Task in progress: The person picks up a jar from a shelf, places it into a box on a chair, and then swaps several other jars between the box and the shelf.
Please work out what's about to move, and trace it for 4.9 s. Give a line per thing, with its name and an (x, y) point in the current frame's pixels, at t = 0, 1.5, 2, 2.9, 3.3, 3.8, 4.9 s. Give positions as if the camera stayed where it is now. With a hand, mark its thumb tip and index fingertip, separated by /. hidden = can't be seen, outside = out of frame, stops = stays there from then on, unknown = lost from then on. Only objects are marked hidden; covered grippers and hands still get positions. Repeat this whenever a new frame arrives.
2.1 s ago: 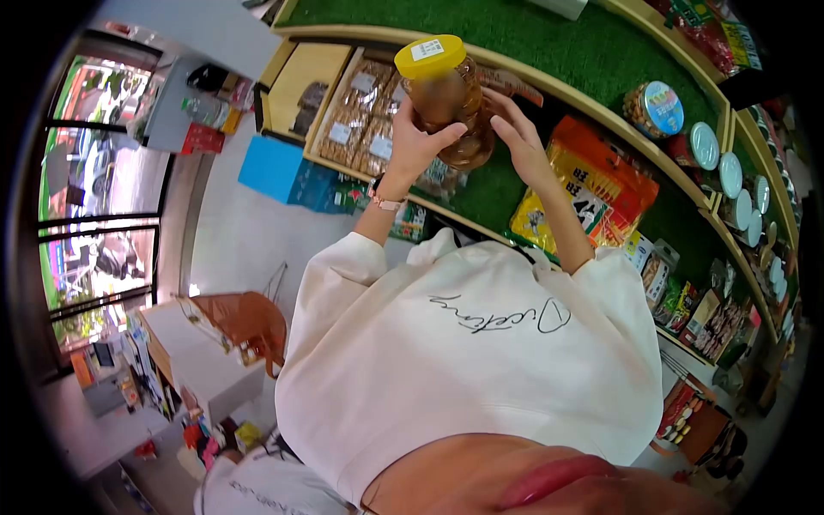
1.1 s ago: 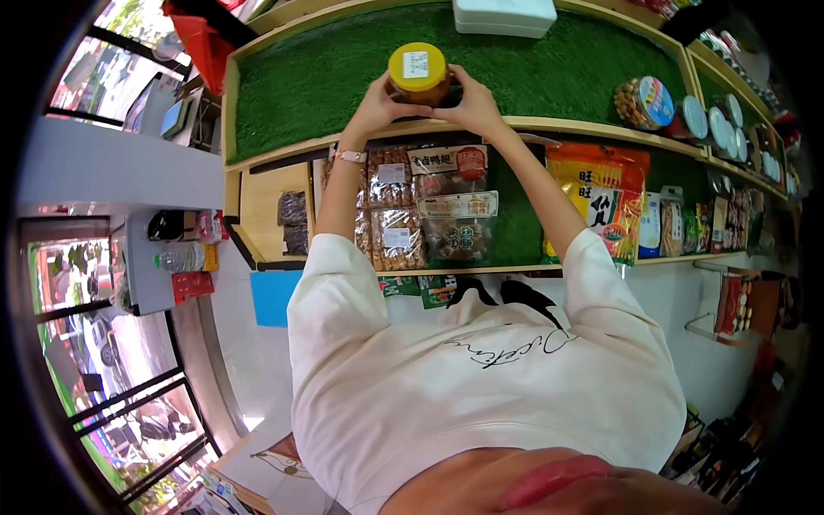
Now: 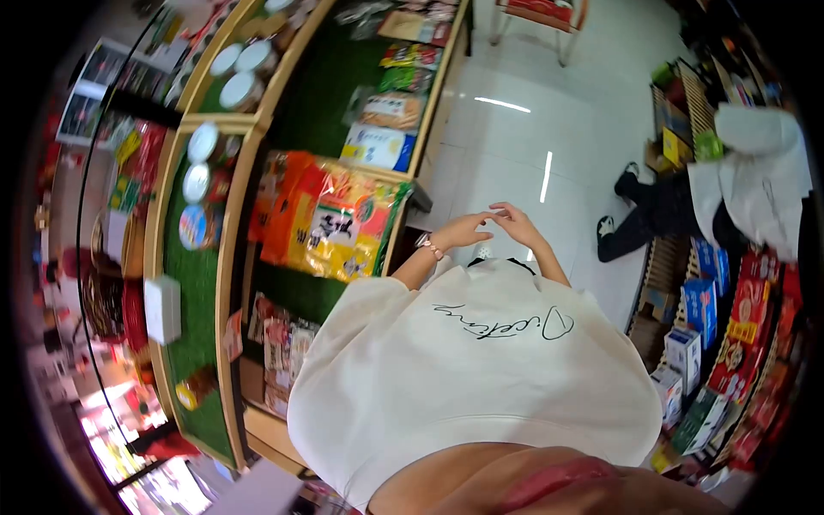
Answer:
left hand: (490, 235)/(491, 218) (486, 74)/(485, 79) (504, 29)/(502, 35) outside outside outside outside
right hand: (496, 216)/(493, 207) (576, 125)/(575, 131) (589, 53)/(587, 58) (573, 10)/(574, 14) outside outside outside

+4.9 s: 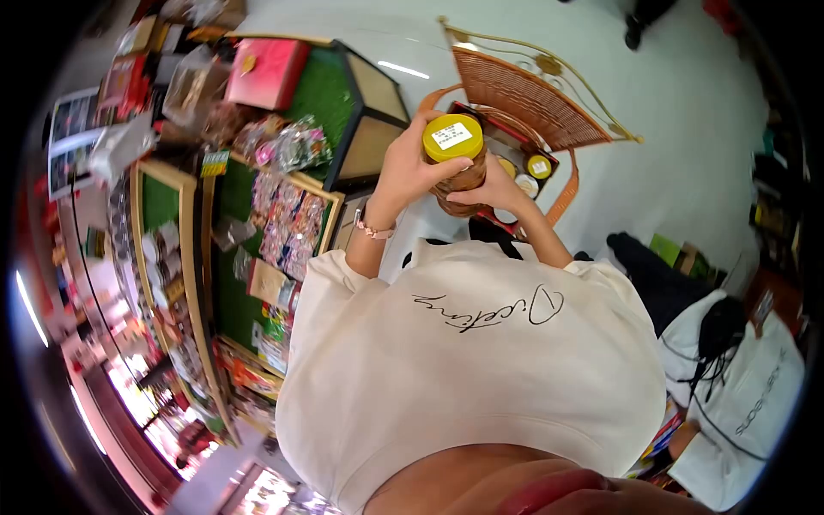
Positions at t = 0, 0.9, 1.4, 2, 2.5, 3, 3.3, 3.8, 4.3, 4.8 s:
yellow-lidded jar of brown preserved fruit: (456, 161) (308, 388) (293, 426) (261, 444) (273, 459) (281, 476) (279, 475) (266, 467) (252, 460) (240, 462)
left hand: (470, 161)/(445, 118) (299, 406)/(285, 384) (301, 449)/(287, 436) (263, 447)/(262, 447) (272, 461)/(275, 460) (279, 479)/(282, 478) (278, 479)/(280, 477) (266, 472)/(266, 470) (252, 463)/(251, 460) (241, 461)/(238, 464)
right hand: (452, 200)/(453, 140) (330, 402)/(310, 375) (307, 434)/(287, 415) (252, 449)/(248, 439) (265, 463)/(260, 457) (276, 478)/(275, 474) (275, 477)/(273, 473) (261, 467)/(263, 465) (251, 462)/(247, 457) (241, 458)/(235, 455)

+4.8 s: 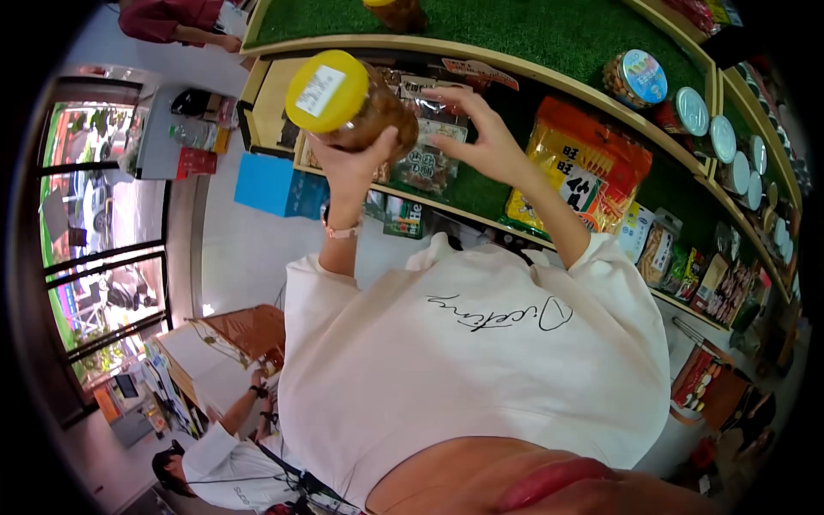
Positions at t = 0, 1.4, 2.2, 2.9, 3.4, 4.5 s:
yellow-lidded jar of brown preserved fruit: (353, 109) outside outside outside outside hidden
left hand: (394, 130)/(321, 95) outside outside (501, 283)/(501, 276) (569, 301)/(566, 298) (670, 331)/(665, 329)
right hand: (436, 139)/(433, 91) outside outside (526, 354)/(522, 354) (531, 391)/(528, 387) (623, 400)/(619, 397)

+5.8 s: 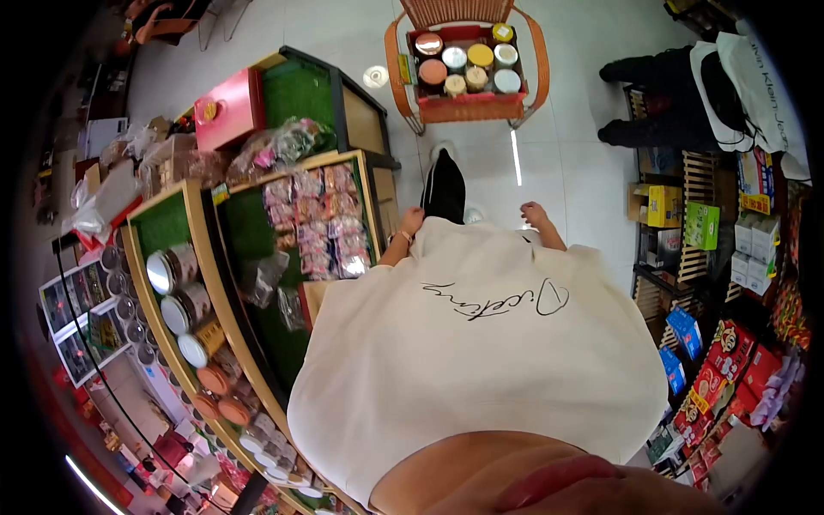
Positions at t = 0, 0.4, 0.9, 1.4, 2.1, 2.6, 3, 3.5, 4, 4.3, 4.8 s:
yellow-lidded jar of brown preserved fruit: (502, 35) (502, 35) (502, 35) (503, 34) (484, 15) (414, 19) (421, 188) (486, 378) (447, 464) (446, 487) (487, 507)
left hand: (422, 212)/(422, 213) (405, 128)/(407, 132) (436, 87)/(432, 88) (506, 37)/(497, 18) (489, 7)/outside outside (455, 217)/(408, 228) (517, 412)/(498, 423) (469, 473)/(463, 489) (458, 497)/(458, 507) outside
right hand: (519, 207)/(520, 206) (507, 135)/(509, 139) (506, 91)/(505, 96) (514, 19)/(511, 28) (494, 19)/outside (441, 24)/(408, 3) (437, 189)/(395, 188) (477, 402)/(489, 396) (426, 484)/(454, 481) (429, 503)/(450, 496) outside/(483, 508)

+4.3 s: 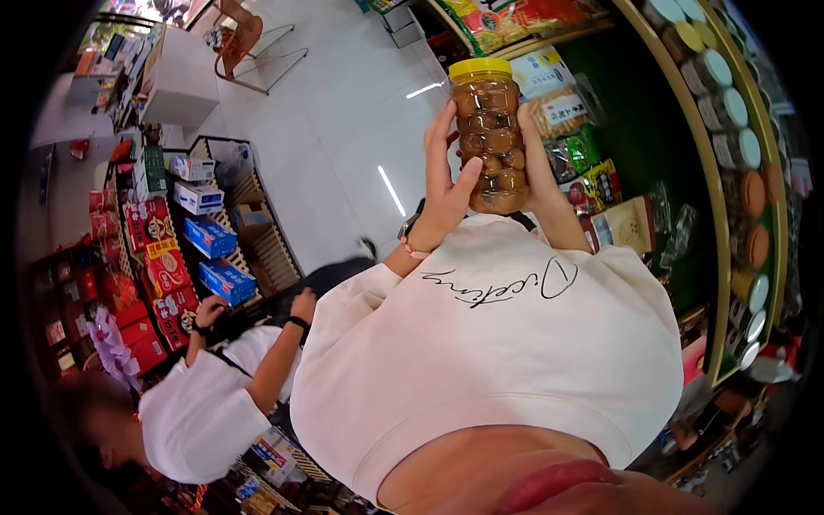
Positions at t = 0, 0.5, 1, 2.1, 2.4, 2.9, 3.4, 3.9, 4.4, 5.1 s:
yellow-lidded jar of brown preserved fruit: (491, 135) (337, 40) outside hidden hidden hidden hidden hidden hidden hidden
left hand: (478, 159)/(450, 106) (292, 30)/(298, 18) outside unknown
right hand: (525, 107)/(475, 117) (357, 9)/(338, 28) outside unknown

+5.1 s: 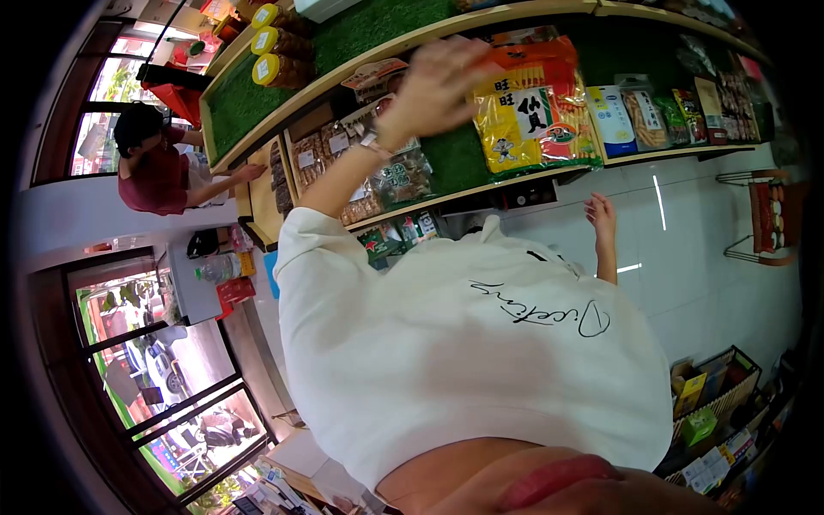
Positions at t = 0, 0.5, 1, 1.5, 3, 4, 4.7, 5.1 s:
small jar with a beige lid: hidden hidden hidden (775, 221) (775, 221) (775, 221) (780, 224) (802, 228)
left hand: (483, 103)/(499, 72) (679, 235)/(689, 214) (646, 230)/(643, 223) (668, 186)/(663, 187) (760, 191)/(756, 189) (781, 217)/(783, 214) (784, 226)/(787, 222) unknown
right hand: (596, 200)/(592, 194) (659, 272)/(656, 264) (691, 294)/(690, 288) (676, 308)/(671, 308) (761, 267)/(757, 268) (775, 227)/(774, 229) (783, 234)/(782, 227) (801, 234)/(803, 227)

